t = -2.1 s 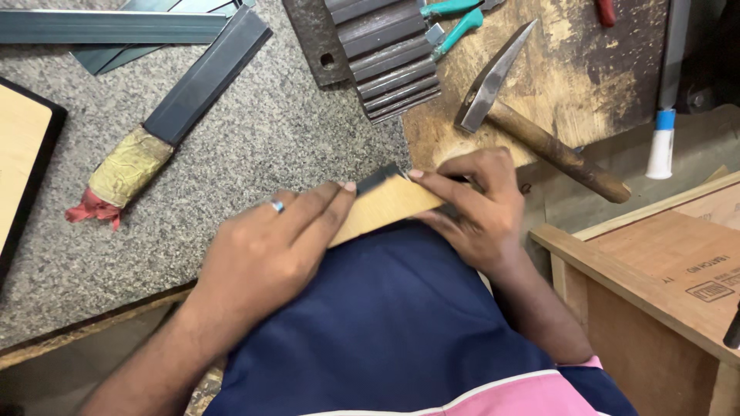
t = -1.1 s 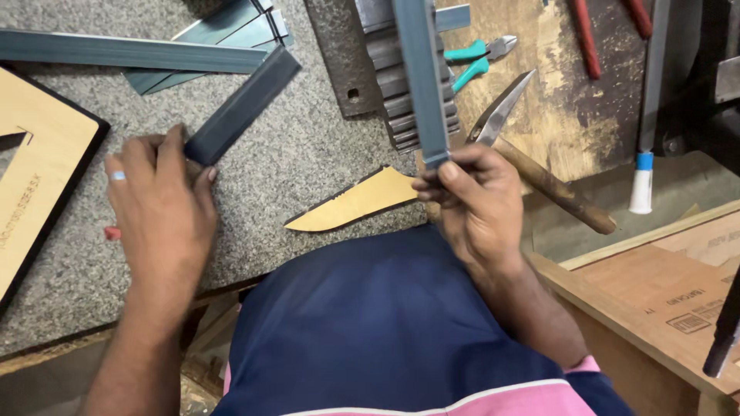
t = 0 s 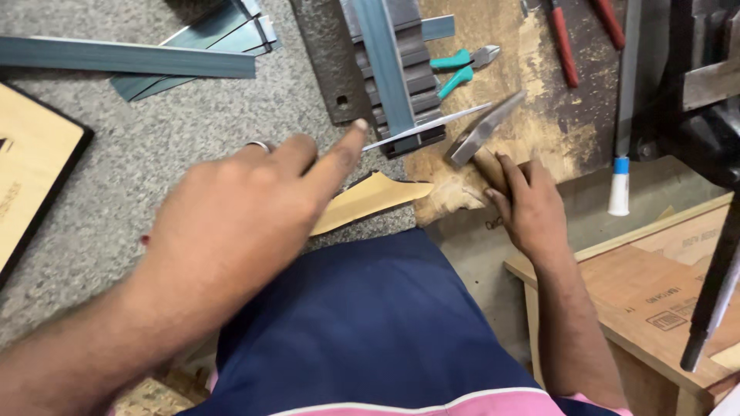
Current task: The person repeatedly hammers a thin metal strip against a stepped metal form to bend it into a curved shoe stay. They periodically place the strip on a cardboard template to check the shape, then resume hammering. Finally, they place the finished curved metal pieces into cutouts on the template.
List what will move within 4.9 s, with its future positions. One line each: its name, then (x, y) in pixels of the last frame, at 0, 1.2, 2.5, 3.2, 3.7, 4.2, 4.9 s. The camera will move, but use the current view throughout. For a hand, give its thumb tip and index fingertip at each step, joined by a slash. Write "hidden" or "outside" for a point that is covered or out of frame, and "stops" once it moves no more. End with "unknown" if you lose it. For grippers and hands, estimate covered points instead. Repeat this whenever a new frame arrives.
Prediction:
small tan shoe-stay template piece: (364, 199) (364, 199) (373, 199) (390, 213) (414, 254) (405, 260) (395, 267)
short blue steel strip: (384, 64) (384, 64) (356, 176) (381, 188) (404, 225) (399, 229) (393, 234)
steel blade with yellow and red wrapped handle: (353, 154) (237, 160) (191, 146) stops
hammer with wooden handle: (497, 173) (571, 216) (515, 186) stops
left hand: (301, 193)/(350, 133) (219, 183)/(230, 149) (341, 198)/(341, 175) (345, 226)/(368, 192) (348, 276)/(384, 228) (338, 278)/(377, 231) (340, 276)/(370, 238)
right hand: (489, 194)/(502, 155) (540, 243)/(571, 198) (373, 209)/(388, 182) (390, 223)/(418, 204) (416, 263)/(447, 243) (413, 265)/(442, 245) (406, 271)/(435, 250)

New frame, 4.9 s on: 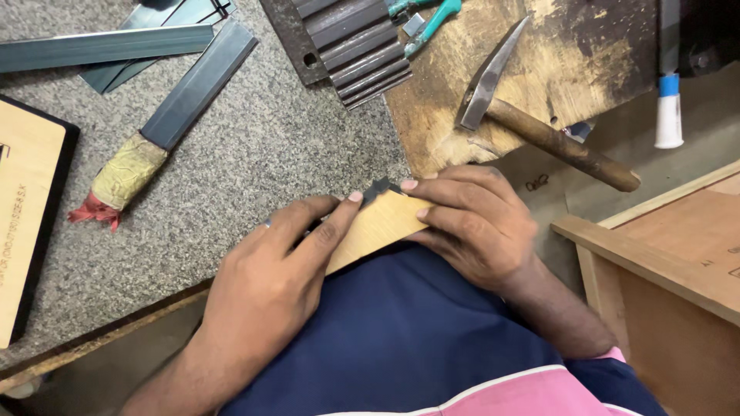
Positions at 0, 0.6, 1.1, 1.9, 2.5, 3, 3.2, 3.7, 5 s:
small tan shoe-stay template piece: (376, 228) (348, 184) (351, 182) (343, 186) stops
short blue steel strip: (370, 193) (313, 167) (261, 130) (315, 182) (285, 152) (124, 18) (144, 28) stops
long blue steel strip: (98, 47) (98, 47) (98, 47) (98, 47) (98, 47) (98, 47) outside outside hidden
left hand: (331, 245)/(354, 202) (301, 172)/(300, 144) (256, 140)/(257, 96) (291, 173)/(308, 154) (265, 164)/(263, 145) (53, 58)/(50, 4) (41, 80)/(35, 14) (1, 81)/(22, 56) outside
right hand: (404, 234)/(430, 208) (382, 188)/(393, 164) (412, 172)/(420, 150) (381, 182)/(385, 145) (374, 184)/(397, 105) (380, 179)/(401, 121) (383, 176)/(402, 124) (385, 171)/(400, 125) (389, 163)/(396, 131)

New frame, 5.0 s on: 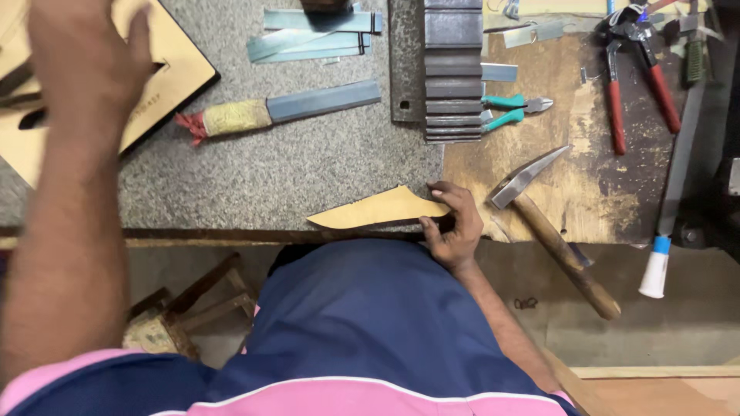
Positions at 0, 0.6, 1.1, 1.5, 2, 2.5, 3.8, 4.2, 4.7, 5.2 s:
small tan shoe-stay template piece: (382, 209) (384, 208) (386, 213) (362, 211) (342, 205) (336, 202) (263, 194) (228, 199) (169, 193) (182, 190)
steel blade with yellow and red wrapped handle: (280, 111) (280, 111) (280, 111) (280, 111) (296, 131) (290, 113) (331, 124) (331, 124) (331, 124) (346, 125)
plywood template board with cutouts: (145, 81) (84, 100) (63, 69) (77, 120) (74, 112) (74, 112) (69, 106) (81, 118) stops
left hand: (153, 40)/(137, 8) (152, 139)/(98, 101) (171, 155)/(128, 103) (178, 208)/(141, 164) (277, 170)/(273, 122) (264, 144)/(250, 82) (146, 205)/(119, 175) (190, 234)/(167, 197) (151, 228)/(109, 187) (162, 217)/(142, 186)
right hand: (420, 209)/(438, 186) (417, 204)/(437, 176) (424, 230)/(421, 187) (402, 226)/(399, 189) (374, 222)/(378, 183) (370, 223)/(378, 182) (305, 213)/(320, 164) (280, 213)/(282, 159) (307, 161)/(320, 169) (355, 142)/(350, 109)

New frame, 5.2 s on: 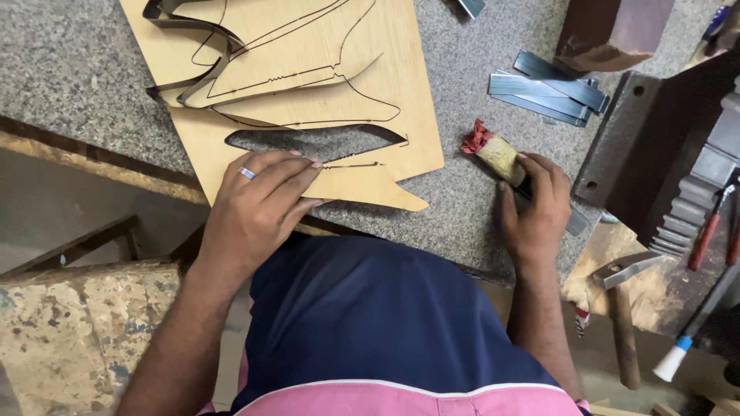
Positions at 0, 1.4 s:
small tan shoe-stay template piece: (356, 186) (373, 168)
steel blade with yellow and red wrapped handle: (520, 176) (534, 221)
left hand: (315, 202)/(315, 167) (257, 195)/(230, 163)
right hand: (500, 184)/(521, 158) (414, 206)/(408, 154)

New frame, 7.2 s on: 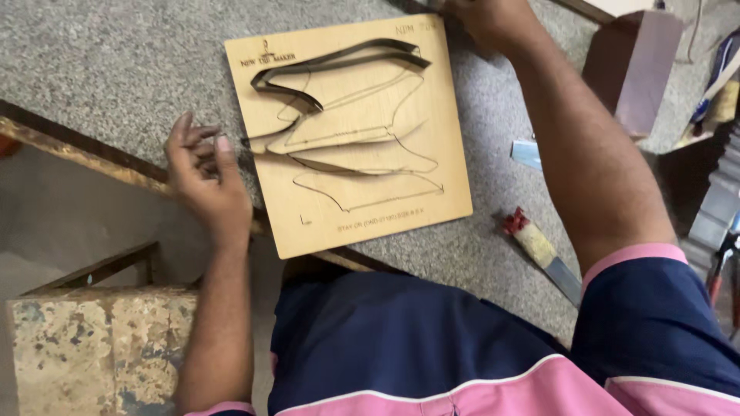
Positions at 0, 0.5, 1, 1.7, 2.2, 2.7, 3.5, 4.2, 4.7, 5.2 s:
small tan shoe-stay template piece: (368, 191) (368, 191) (368, 191) (368, 191) (368, 191) (368, 190) (418, 117) stops
plywood template board with cutouts: (350, 133) (350, 133) (350, 133) (350, 133) (350, 133) (355, 143) (398, 159) stops
dark V-bent steel strip: (330, 60) (330, 60) (330, 60) (330, 60) (330, 60) (330, 60) (330, 60) (330, 60) (407, 254) (371, 227)
dark curved steel strip: (324, 166) (324, 166) (324, 166) (324, 166) (324, 166) (324, 166) (418, 159) (430, 157) stops
left hand: (220, 95)/(170, 55) (216, 114)/(190, 86) (214, 119)/(191, 99) (212, 105)/(168, 75) (211, 93)/(175, 63) (262, 3)/outside (259, 167)/(228, 141) (271, 209)/(249, 182) (384, 281)/(394, 242) (320, 231)/(344, 222)

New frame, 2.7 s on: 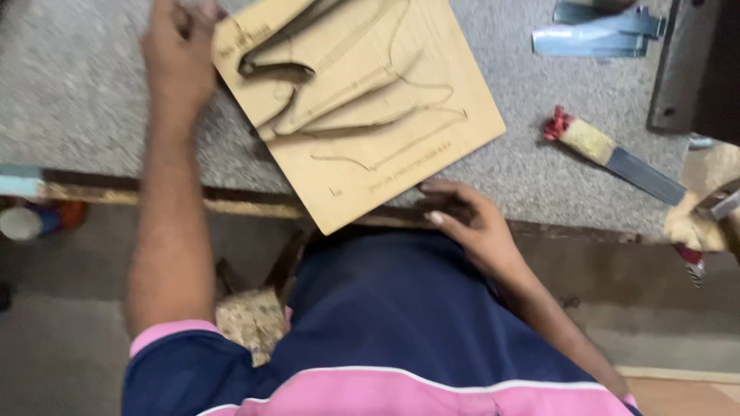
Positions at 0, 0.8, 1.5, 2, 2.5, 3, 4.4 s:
small tan shoe-stay template piece: (387, 142) (411, 37) stops
plywood template board with cutouts: (358, 98) (403, 91) stops
dark V-bent steel strip: (283, 35) (283, 35) (283, 35) (455, 185) (407, 171) (394, 171) (394, 171)
dark curved steel strip: (347, 98) (347, 98) (347, 98) (347, 98) (347, 98) (410, 107) (170, 41)
dark curved steel strip: (341, 129) (425, 90) (438, 86) (439, 90) (440, 92) (476, 73) (522, 67)
left hand: outside (275, 155)/(238, 138) (301, 193)/(273, 174) (432, 229)/(430, 187) (353, 198)/(373, 182) (364, 141)/(360, 109) (159, 91)/(140, 67)
right hand: (429, 220)/(423, 192) (482, 149)/(486, 122) (488, 131)/(500, 91) (504, 139)/(522, 93) (502, 141)/(522, 96) (521, 134)/(541, 100) (536, 145)/(552, 118)

